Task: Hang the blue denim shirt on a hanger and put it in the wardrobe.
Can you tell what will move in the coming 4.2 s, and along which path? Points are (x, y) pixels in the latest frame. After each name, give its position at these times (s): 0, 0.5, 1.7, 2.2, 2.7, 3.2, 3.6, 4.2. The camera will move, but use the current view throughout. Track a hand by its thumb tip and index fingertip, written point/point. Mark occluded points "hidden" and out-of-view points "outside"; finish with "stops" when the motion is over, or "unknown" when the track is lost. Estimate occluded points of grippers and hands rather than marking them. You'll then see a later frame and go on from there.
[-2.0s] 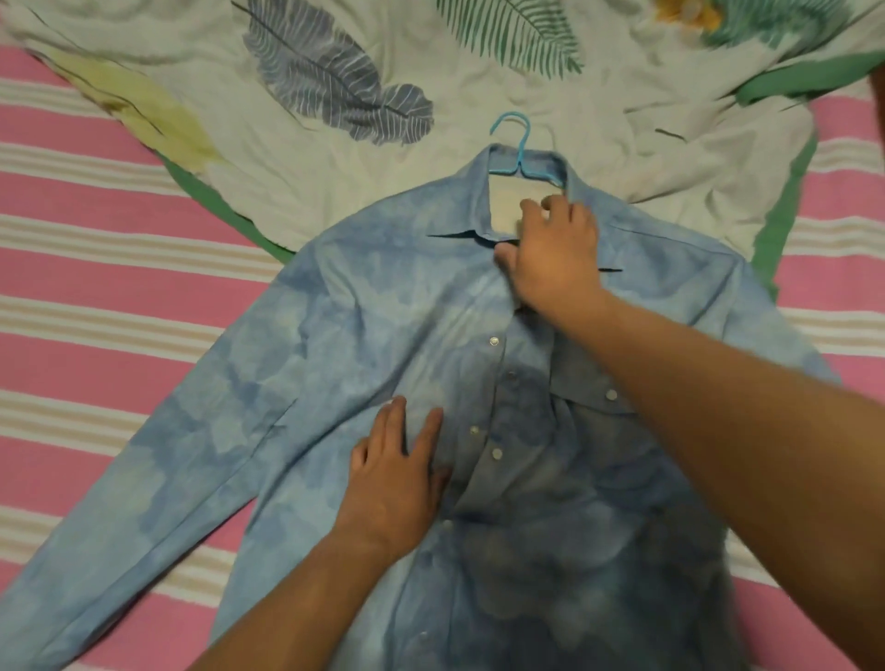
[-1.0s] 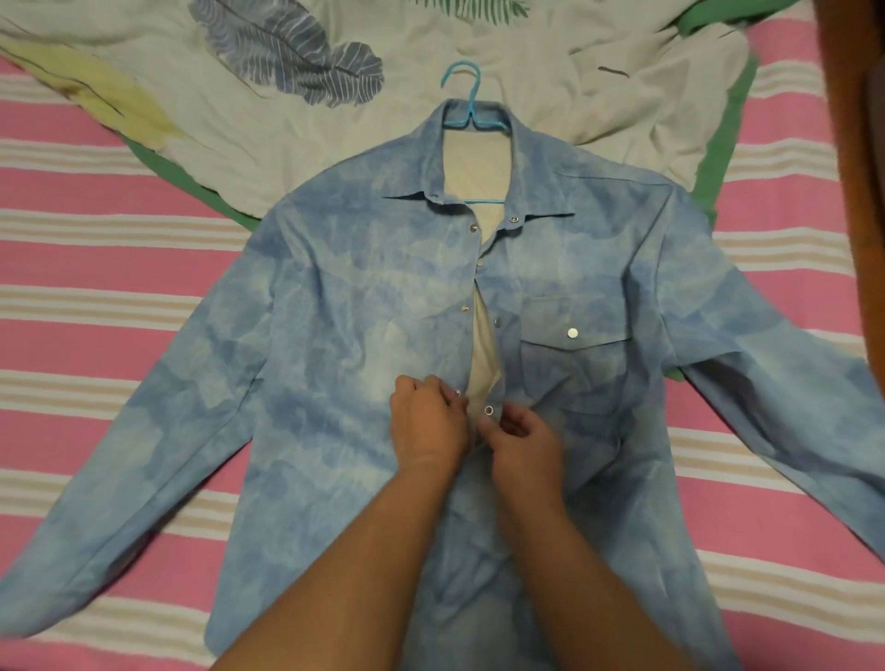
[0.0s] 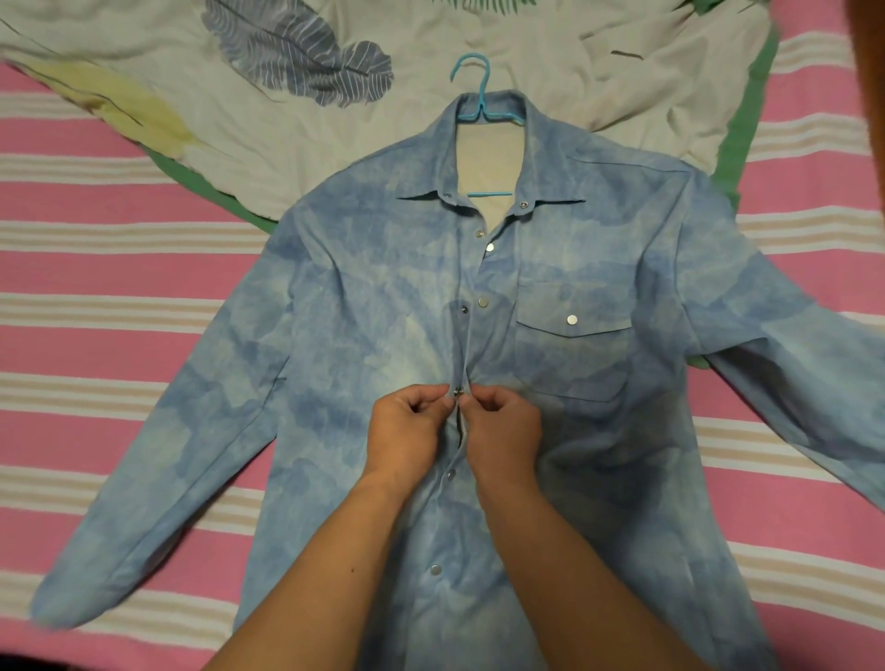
blue denim shirt: (477, 387) (476, 390) (485, 368) (486, 366) (482, 367) (480, 366) (482, 356) (456, 324)
left hand: (451, 398)/(459, 392) (448, 408)/(456, 404) (469, 271)/(460, 280) (450, 305)/(444, 305) (454, 309)/(462, 302) (449, 318)/(463, 318) (443, 258)/(445, 223) (463, 169)/(451, 179)
right hand: (465, 395)/(462, 393) (468, 409)/(458, 399) (507, 315)/(503, 320) (498, 312)/(505, 302) (471, 303)/(471, 292) (471, 310)/(461, 300) (500, 225)/(514, 264) (531, 203)/(540, 231)

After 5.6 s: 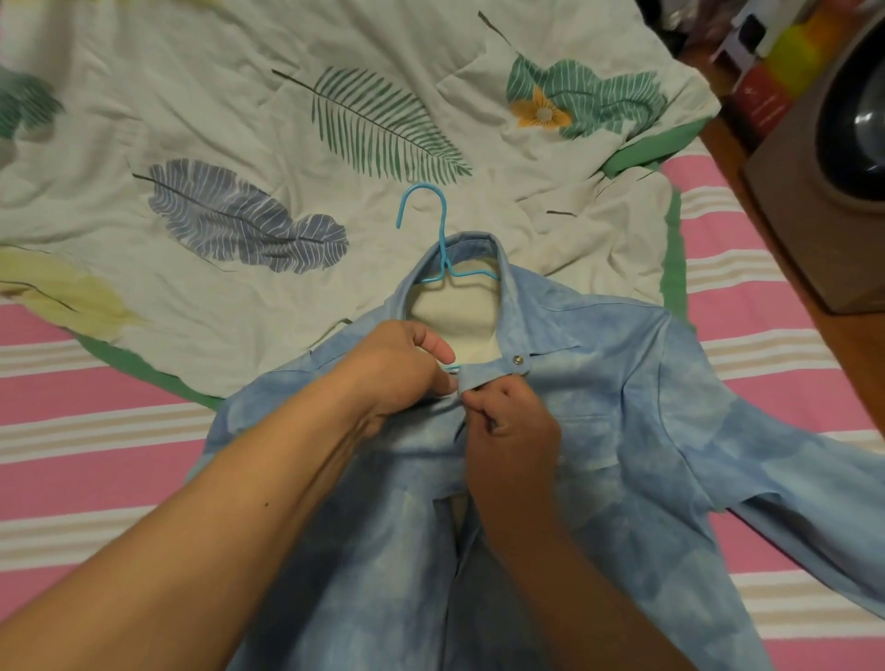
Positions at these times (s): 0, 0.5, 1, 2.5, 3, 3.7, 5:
blue denim shirt: (463, 505) (445, 510) (440, 501) (455, 557) hidden hidden hidden
blue hanger: (445, 268) (445, 268) (453, 298) (447, 327) (541, 157) hidden hidden
left hand: (449, 385)/(447, 364) (400, 404)/(438, 372) (425, 368)/(412, 379) (448, 451)/(429, 443) unknown
right hand: (479, 406)/(463, 404) (502, 340)/(486, 337) (451, 358)/(451, 355) (436, 317)/(446, 306) unknown

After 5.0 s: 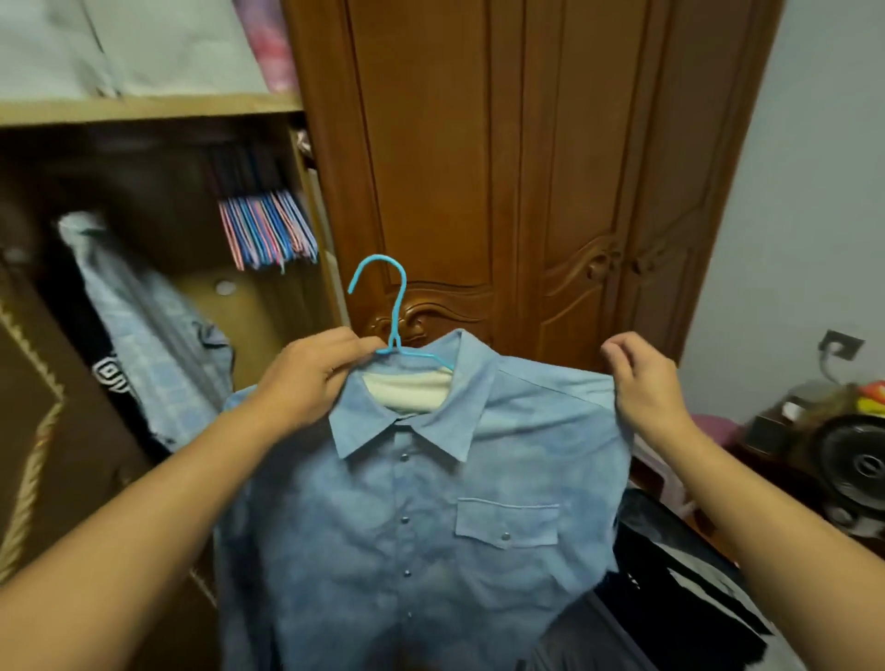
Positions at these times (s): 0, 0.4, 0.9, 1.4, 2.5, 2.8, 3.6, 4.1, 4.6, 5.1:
blue denim shirt: (422, 526) (387, 515) (407, 509) (393, 501) (497, 499) (430, 462) (290, 365) (226, 313) (203, 303) (190, 324)
blue hanger: (396, 346) (341, 314) (351, 333) (397, 352) (472, 331) (438, 301) (236, 232) (171, 182) (155, 169) (93, 188)
left hand: (361, 354)/(379, 342) (317, 331)/(335, 318) (324, 349)/(339, 339) (354, 357)/(383, 344) (356, 399)/(355, 402) (293, 366)/(300, 357) (77, 290)/(68, 257) (29, 272)/(16, 251) (46, 283)/(12, 262) (43, 283)/(18, 275)
right hand: (604, 348)/(598, 363) (504, 397)/(535, 351) (543, 338)/(536, 339) (509, 349)/(500, 362) (576, 368)/(594, 381) (563, 370)/(565, 373) (336, 313)/(306, 298) (249, 289)/(219, 240) (188, 228)/(175, 203) (100, 264)/(100, 257)

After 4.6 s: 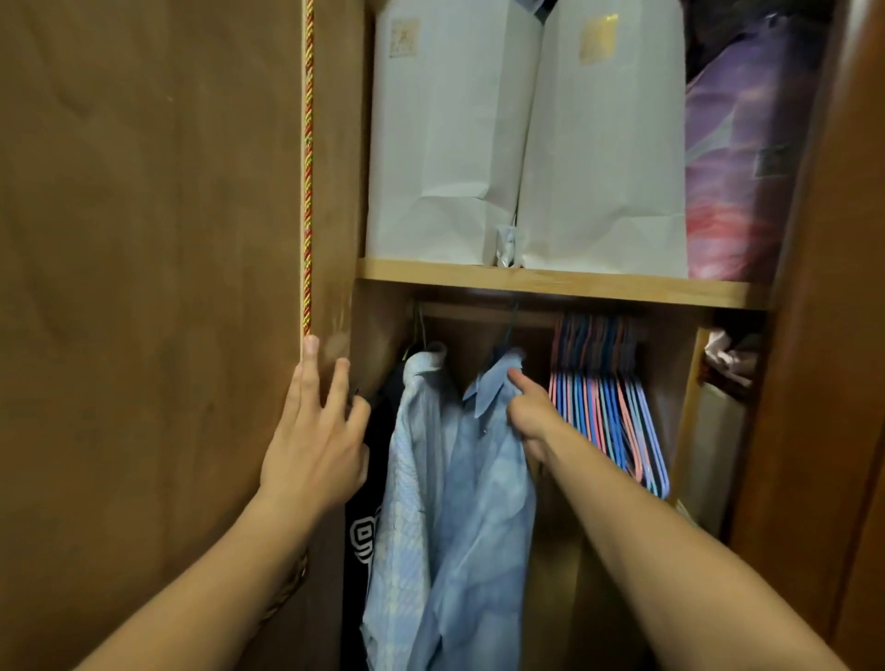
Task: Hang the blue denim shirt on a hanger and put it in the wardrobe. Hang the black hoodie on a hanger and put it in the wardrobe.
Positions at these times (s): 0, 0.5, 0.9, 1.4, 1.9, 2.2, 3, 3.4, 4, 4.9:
blue denim shirt: (481, 526) (455, 537) (433, 547) (433, 547) (433, 547) (433, 547) hidden hidden hidden hidden
blue hanger: (506, 343) (441, 349) (434, 346) (434, 346) (434, 346) hidden hidden hidden hidden hidden
pink hanger: hidden (544, 420) (544, 420) (539, 382) (489, 426) outside hidden hidden hidden hidden
left hand: (351, 445)/(339, 414) (348, 445)/(336, 427) (353, 446)/(336, 432) (351, 450)/(337, 433) (366, 473)/(360, 452) outside unknown
right hand: (507, 406)/(507, 372) (412, 414)/(417, 403) (455, 445)/(454, 426) (549, 417)/(551, 402) (507, 505)/(506, 493) outside unknown

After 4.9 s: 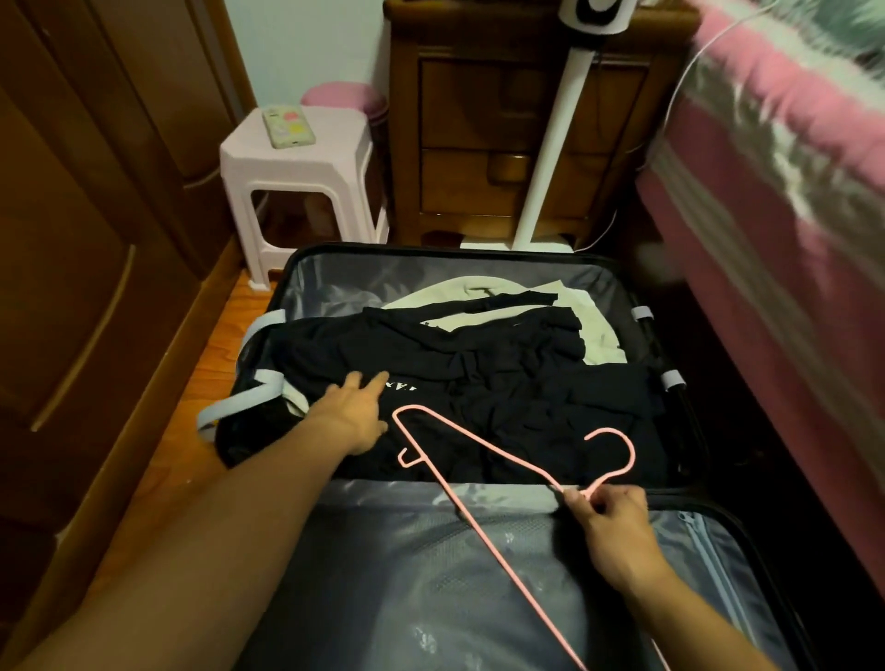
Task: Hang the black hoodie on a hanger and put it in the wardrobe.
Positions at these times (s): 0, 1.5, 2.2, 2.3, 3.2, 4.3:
pink hanger: (546, 519) outside outside outside (796, 641) outside
black hoodie: hidden (799, 363) (799, 363) (799, 363) (799, 363) (592, 306)
black garment with white lettering: (463, 387) hidden hidden hidden outside hidden
right hand: (563, 489)/(583, 524) outside outside outside (845, 559)/(827, 587) outside

